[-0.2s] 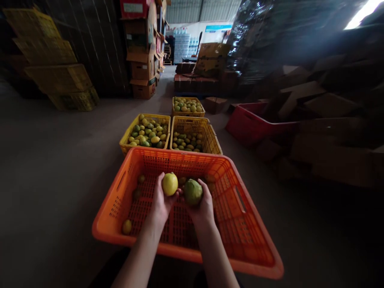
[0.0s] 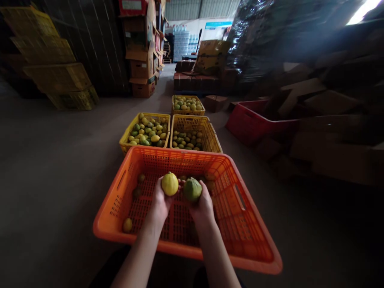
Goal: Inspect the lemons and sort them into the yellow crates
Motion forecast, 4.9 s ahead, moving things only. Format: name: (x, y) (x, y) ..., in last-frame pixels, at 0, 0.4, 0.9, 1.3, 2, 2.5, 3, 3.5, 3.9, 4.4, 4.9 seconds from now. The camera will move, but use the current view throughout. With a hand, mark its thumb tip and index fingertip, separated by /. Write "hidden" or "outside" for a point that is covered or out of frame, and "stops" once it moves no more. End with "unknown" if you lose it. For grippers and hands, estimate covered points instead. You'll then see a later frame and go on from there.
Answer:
yellow lemon: (170, 184) (170, 183) (169, 183) (166, 185) (169, 192) (169, 190) (170, 176) (170, 175) (175, 180) (170, 177) (165, 180)
yellowish-green lemon: (192, 190) (192, 190) (192, 190) (190, 189) (190, 198) (190, 196) (186, 184) (188, 182) (191, 183) (195, 189) (192, 187)
left hand: (164, 176)/(171, 174) (164, 175)/(173, 173) (163, 173)/(168, 173) (162, 174)/(167, 175) (153, 171)/(164, 159) (155, 170)/(163, 158) (159, 171)/(166, 164) (162, 171)/(170, 168) (165, 169)/(173, 173) (163, 171)/(170, 163) (161, 174)/(166, 163)
right hand: (197, 178)/(193, 179) (196, 180)/(193, 180) (197, 181)/(195, 182) (196, 179)/(190, 180) (213, 185)/(207, 167) (215, 184)/(212, 168) (200, 176)/(190, 171) (195, 177)/(189, 176) (197, 176)/(189, 178) (201, 175)/(194, 176) (200, 178)/(192, 172)

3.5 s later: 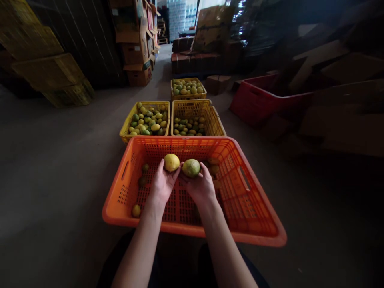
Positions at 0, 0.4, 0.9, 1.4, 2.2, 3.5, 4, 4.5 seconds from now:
yellow lemon: (172, 162) (177, 167) (171, 164) (167, 168) (168, 169) (170, 173) (165, 174) (156, 169)
yellowish-green lemon: (191, 168) (194, 169) (198, 174) (194, 172) (195, 173) (191, 176) (187, 178) hidden
left hand: (164, 159)/(172, 156) (166, 157)/(175, 160) (163, 159)/(171, 150) (162, 162)/(167, 151) (160, 164)/(163, 155) (162, 166)/(164, 154) (160, 170)/(159, 160) (152, 167)/(150, 158)
right hand: (198, 162)/(191, 162) (199, 161)/(191, 164) (203, 160)/(196, 161) (202, 163)/(194, 158) (203, 163)/(197, 155) (197, 165)/(196, 159) (188, 170)/(188, 167) unknown

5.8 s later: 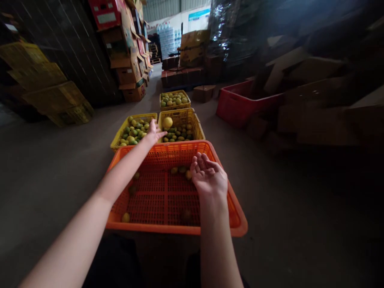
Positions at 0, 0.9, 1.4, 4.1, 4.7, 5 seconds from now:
large dark green lemon: (186, 216) (186, 216) (186, 216) hidden (197, 168) (211, 169)
left hand: (156, 123)/(160, 123) (147, 206)/(146, 204) (147, 210)/(145, 209) outside (158, 189)/(157, 189) (176, 179)/(177, 171)

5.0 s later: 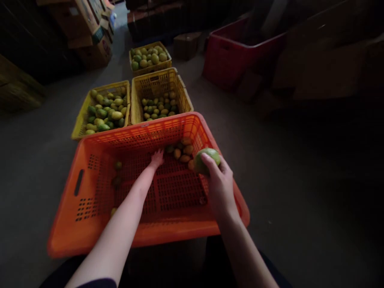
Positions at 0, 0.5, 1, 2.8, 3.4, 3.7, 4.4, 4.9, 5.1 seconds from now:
large dark green lemon: (206, 161) (209, 157) (155, 177) (140, 176) (142, 187) (154, 187) (144, 186) stops
bumpy light green lemon: (161, 152) (163, 157) (133, 178) (125, 180) (120, 180) (117, 190) stops
left hand: (164, 160)/(164, 150) (165, 157)/(161, 151) (125, 166)/(135, 168) (119, 173)/(127, 167) (110, 172)/(119, 168) (111, 171)/(124, 174) (116, 176)/(119, 171) (116, 180)/(113, 173) (112, 180)/(112, 167)
right hand: (204, 153)/(201, 153) (208, 149)/(206, 151) (157, 160)/(155, 165) (138, 166)/(143, 166) (140, 166)/(141, 173) (158, 166)/(147, 177) (144, 166)/(134, 170) (148, 166)/(140, 167) (152, 166)/(144, 164)

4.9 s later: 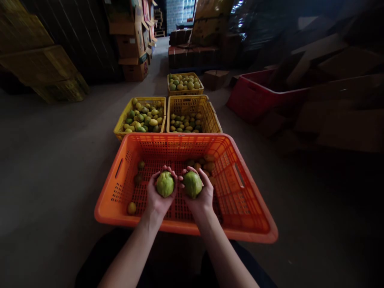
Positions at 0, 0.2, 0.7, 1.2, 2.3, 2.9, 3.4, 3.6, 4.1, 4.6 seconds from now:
large dark green lemon: (192, 184) (191, 184) (191, 180) (188, 176) (189, 179) (184, 179) (189, 179) (189, 181) (191, 185) (194, 182)
bumpy light green lemon: (165, 184) (164, 182) (166, 178) (166, 175) (169, 178) (163, 175) (163, 175) (164, 176) (168, 180) (162, 177)
left hand: (162, 174)/(163, 167) (160, 173)/(162, 162) (161, 172)/(165, 160) (160, 170)/(165, 166) (159, 165)/(166, 166) (158, 165)/(165, 166) (157, 167)/(161, 168) (159, 169)/(164, 166) (163, 167)/(174, 169) (160, 169)/(165, 161)
right hand: (197, 168)/(191, 167) (198, 169)/(193, 166) (198, 170)/(192, 163) (193, 171)/(190, 169) (191, 166)/(188, 168) (190, 166)/(182, 171) (195, 165)/(189, 173) (194, 166)/(188, 173) (195, 170)/(186, 173) (199, 171)/(192, 166)

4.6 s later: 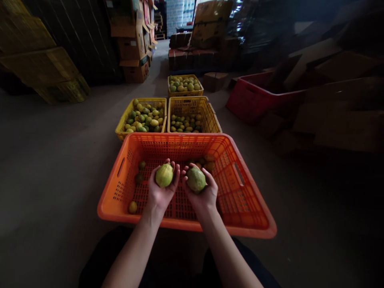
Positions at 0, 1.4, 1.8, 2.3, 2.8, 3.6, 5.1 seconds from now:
right hand: (200, 168)/(194, 164) (197, 169)/(194, 164) (198, 171)/(193, 164) (194, 170)/(191, 169) (196, 170)/(191, 168) (195, 172)/(191, 170) (205, 169)/(203, 163)

